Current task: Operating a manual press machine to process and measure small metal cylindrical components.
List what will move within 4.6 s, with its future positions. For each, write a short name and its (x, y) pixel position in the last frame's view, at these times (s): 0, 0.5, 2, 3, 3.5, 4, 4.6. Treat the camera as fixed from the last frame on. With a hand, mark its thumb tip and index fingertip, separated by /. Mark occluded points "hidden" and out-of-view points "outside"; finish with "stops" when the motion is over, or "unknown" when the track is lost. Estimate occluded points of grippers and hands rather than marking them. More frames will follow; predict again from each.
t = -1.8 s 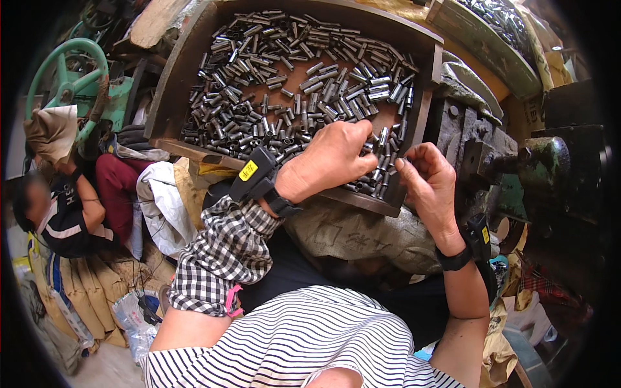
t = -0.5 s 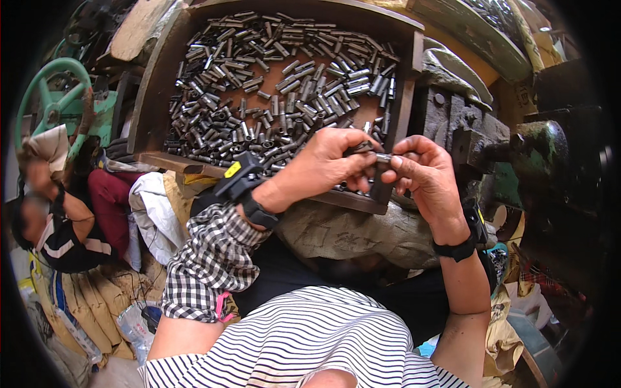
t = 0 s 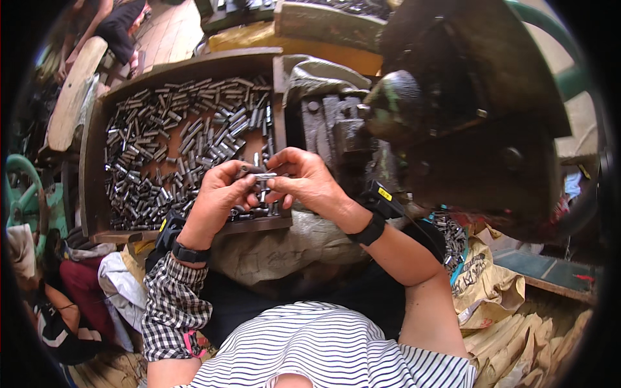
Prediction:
green press handwheel with red plaid cloth: (574, 92) (545, 113) (536, 200) (539, 206) (540, 209) (524, 209) hidden
bunch of small metal cylinders: (252, 174) (245, 172) (325, 134) (334, 139) hidden hidden hidden
left hand: (253, 178)/(258, 176) (243, 180)/(245, 172) (335, 140)/(334, 135) (330, 139)/(332, 133) (334, 141)/(332, 137) (229, 173)/(228, 161) (239, 166)/(238, 159)
right hand: (270, 180)/(269, 169) (538, 231)/(545, 214) (535, 208)/(564, 188) unknown

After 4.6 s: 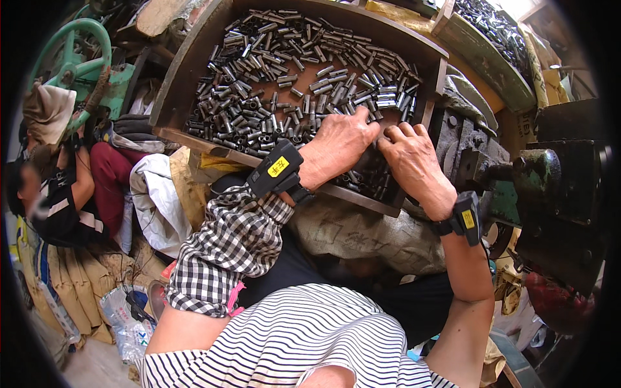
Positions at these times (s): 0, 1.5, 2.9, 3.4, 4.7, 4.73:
left hand: (365, 135)/(367, 128) (397, 149)/(398, 149) (397, 158)/(397, 152) (399, 170)/(397, 164) (369, 151)/(369, 148) (368, 151)/(369, 149)
right hand: (391, 152)/(388, 146) (423, 161)/(417, 161) (423, 162)/(420, 161) (422, 169)/(419, 168) (399, 140)/(400, 136) (399, 140)/(399, 136)

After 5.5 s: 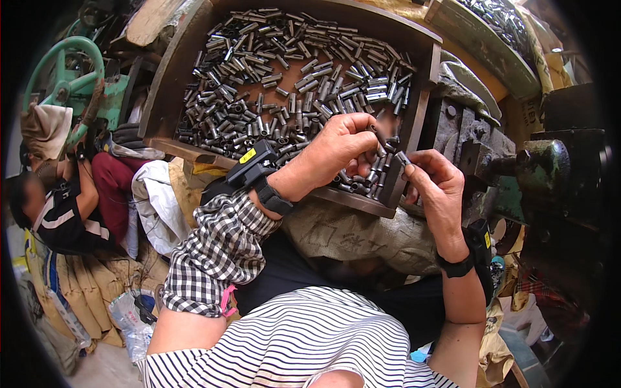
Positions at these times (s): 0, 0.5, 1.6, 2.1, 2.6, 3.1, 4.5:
bunch of small metal cylinders: (379, 141) (382, 144) (380, 159) (361, 134) (343, 111) hidden (375, 141)
small metal cylinder: (403, 159) (395, 160) (401, 173) hidden hidden hidden hidden
small metal cylinder: hidden hidden hidden hidden hidden (394, 122) (410, 162)
left hand: (377, 142)/(383, 142) (380, 144)/(386, 143) (393, 169)/(402, 156) (393, 177)/(407, 149) (357, 123)/(356, 116) (371, 156)/(364, 146) (384, 148)/(390, 146)
right hand: (410, 165)/(408, 163) (408, 163)/(400, 161) (416, 168)/(418, 168) (400, 163)/(400, 166) (399, 97)/(396, 91) (401, 130)/(404, 119) (421, 160)/(422, 156)

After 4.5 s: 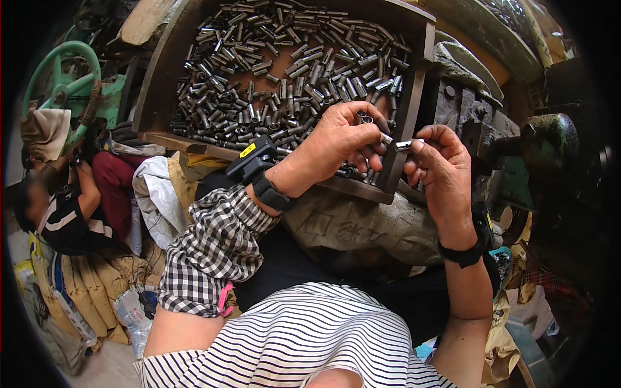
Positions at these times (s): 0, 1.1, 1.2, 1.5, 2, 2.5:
bunch of small metal cylinders: (369, 123) (375, 144) (374, 138) (366, 134) (331, 130) (408, 132)
small metal cylinder: (408, 145) (396, 157) (396, 153) (387, 149) (362, 138) (431, 144)
left hand: (379, 130)/(385, 128) (394, 160)/(394, 154) (393, 156)/(392, 151) (382, 149)/(384, 145) (347, 137)/(351, 130) (422, 143)/(422, 136)
right hand: (418, 142)/(420, 138) (410, 154)/(411, 154) (409, 153)/(410, 153) (398, 150)/(401, 149) (543, 344)/(555, 327) (566, 289)/(575, 279)

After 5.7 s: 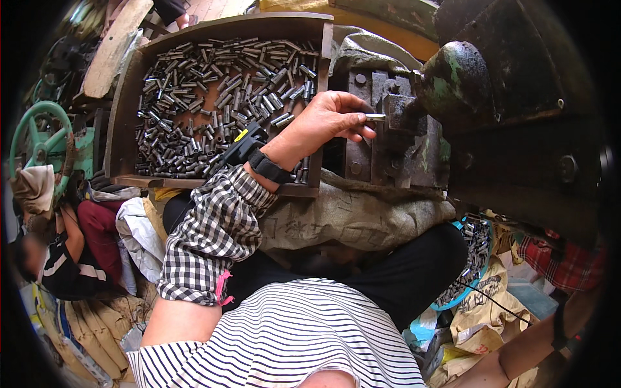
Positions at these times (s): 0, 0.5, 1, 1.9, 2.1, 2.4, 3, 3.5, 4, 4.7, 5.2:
green press handwheel with red plaid cloth: hidden (563, 251) (542, 266) hidden hidden hidden hidden hidden hidden hidden hidden
small metal cylinder: hidden hidden hidden hidden (288, 133) (299, 149) (304, 151) (309, 152) (310, 140) (308, 138) (308, 144)
left hand: (366, 115)/(369, 109) (375, 116)/(373, 114) (275, 139)/(277, 127) (282, 150)/(279, 143) (279, 142)/(271, 136) (275, 136)/(279, 134) (274, 127)/(285, 126) (283, 135)/(293, 133) (287, 138)/(296, 135) (287, 131)/(296, 133) (300, 146)/(301, 142)

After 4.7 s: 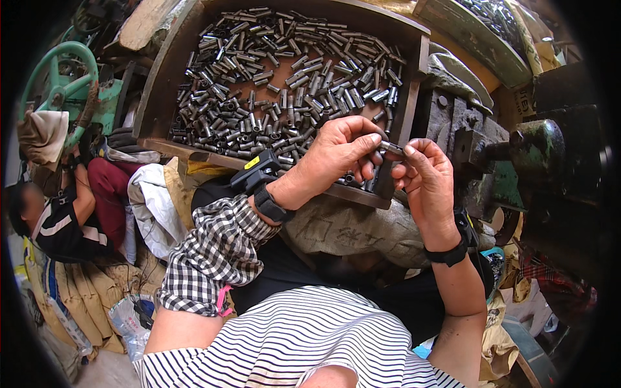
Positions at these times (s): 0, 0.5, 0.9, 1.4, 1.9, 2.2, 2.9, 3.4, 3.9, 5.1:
bunch of small metal cylinders: (382, 145) (363, 138) (348, 133) (331, 128) (345, 129) (355, 130) (378, 133) (377, 135) stops
small metal cylinder: hidden hidden hidden hidden (382, 158) (384, 150) (399, 146) (390, 151) (400, 146) (395, 144)
left hand: (377, 135)/(382, 140) (387, 156)/(385, 150) (373, 160)/(387, 137) (334, 131)/(335, 123) (363, 144)/(365, 136) (365, 146)/(362, 136) (376, 130)/(380, 133) (380, 130)/(380, 134) (378, 129)/(380, 133) (385, 145)/(386, 147)
right hand: (413, 147)/(412, 147) (405, 153)/(409, 150) (386, 158)/(388, 147) (377, 172)/(374, 172) (387, 167)/(397, 161) (388, 162)/(392, 155) (414, 144)/(413, 140) (400, 159)/(400, 146) (415, 143)/(414, 139) (402, 149)/(401, 150)

